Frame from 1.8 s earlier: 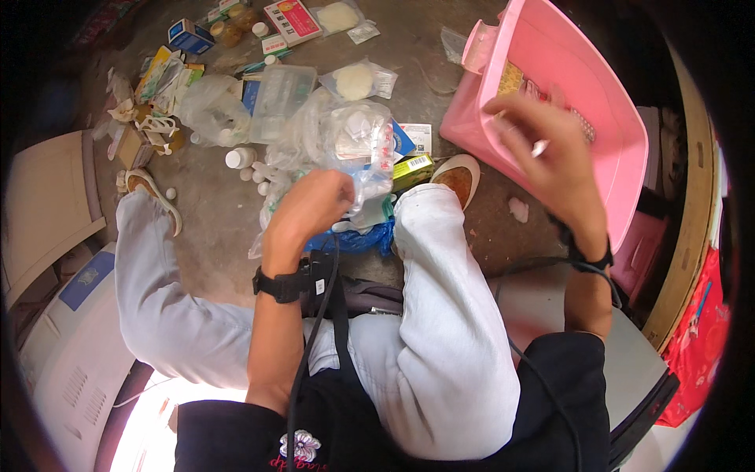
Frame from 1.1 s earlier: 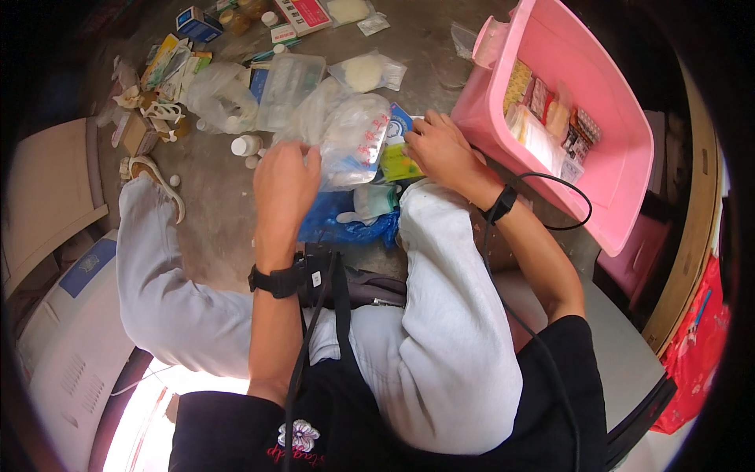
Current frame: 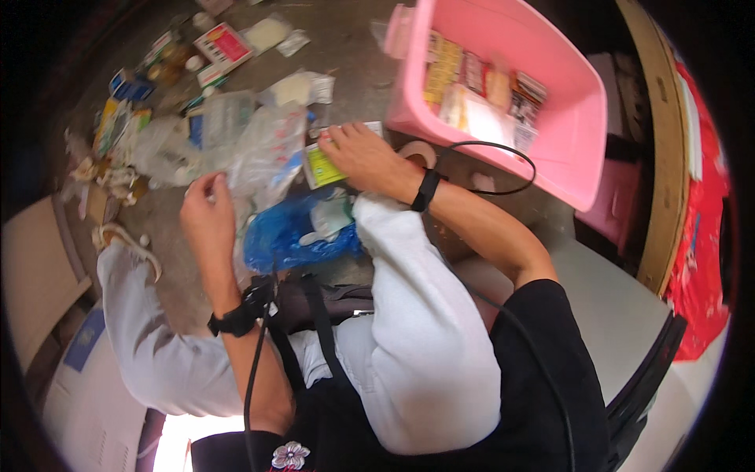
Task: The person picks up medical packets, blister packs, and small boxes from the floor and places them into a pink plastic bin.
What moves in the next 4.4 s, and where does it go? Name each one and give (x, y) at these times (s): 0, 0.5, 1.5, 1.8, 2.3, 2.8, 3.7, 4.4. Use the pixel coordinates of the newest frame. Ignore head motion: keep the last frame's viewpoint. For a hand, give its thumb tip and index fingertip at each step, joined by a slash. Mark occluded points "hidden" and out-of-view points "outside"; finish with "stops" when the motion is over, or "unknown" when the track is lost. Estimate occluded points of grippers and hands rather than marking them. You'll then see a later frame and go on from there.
green medicine box: (323, 166) (367, 160) (523, 147) (554, 130) (516, 85) (500, 60) (472, 86) (463, 68)
white and blue medicine box: (321, 137) (327, 144) (423, 127) (478, 101) (488, 66) (488, 66) (488, 66) (455, 55)
clear plastic bag with red print: (269, 153) (321, 135) stops
left hand: (221, 175)/(219, 173) (301, 145)/(301, 124) (383, 95)/(384, 78) (463, 61)/(450, 30) (435, 111)/(446, 93) (435, 116)/(444, 103) (434, 117)/(442, 110) (436, 118)/(444, 113)
right hand: (348, 162)/(329, 142) (385, 191)/(379, 116) (533, 194)/(479, 115) (564, 174)/(519, 99) (500, 75)/(495, 86) (487, 69)/(487, 57) (477, 102)/(471, 65) (470, 83)/(466, 44)

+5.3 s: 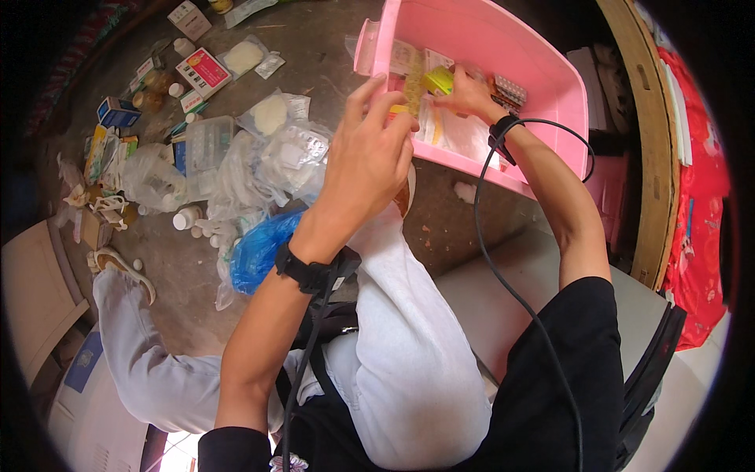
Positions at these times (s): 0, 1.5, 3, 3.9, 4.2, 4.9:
green medicine box: (440, 81) (462, 84) (461, 78) (453, 87) stops
red and white medicine box: hidden hidden hidden hidden (324, 160) (492, 50)
clear plastic bag with red print: (294, 159) (294, 159) (294, 159) (300, 160) (250, 149) (308, 170)
left hand: (407, 134)/(414, 126) (405, 136)/(411, 130) (405, 142)/(413, 137) (265, 157)/(261, 161) (206, 169)/(207, 172) (306, 160)/(295, 133)
right hand: (437, 103)/(459, 71) (455, 78)/(472, 85) (464, 98)/(464, 77) (375, 168)/(363, 148) (348, 166)/(341, 143) (503, 90)/(510, 43)

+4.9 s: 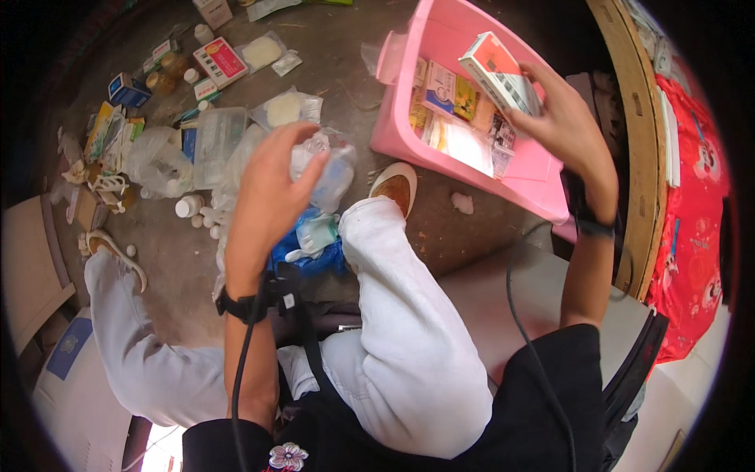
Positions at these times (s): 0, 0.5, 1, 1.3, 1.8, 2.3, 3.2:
red and white medicine box: (500, 76) (453, 92) (446, 83) (441, 84) (444, 91) (457, 105) (443, 75)
clear plastic bag with red print: (327, 168) (310, 156) stops
left hand: (326, 158)/(317, 132) (403, 169)/(403, 139) (403, 169)/(405, 144) stops
right hand: (507, 112)/(517, 70) (456, 102)/(464, 88) (442, 114)/(448, 77) (440, 116)/(447, 82) (447, 110)/(449, 76) (451, 89)/(457, 97) (457, 95)/(459, 74)

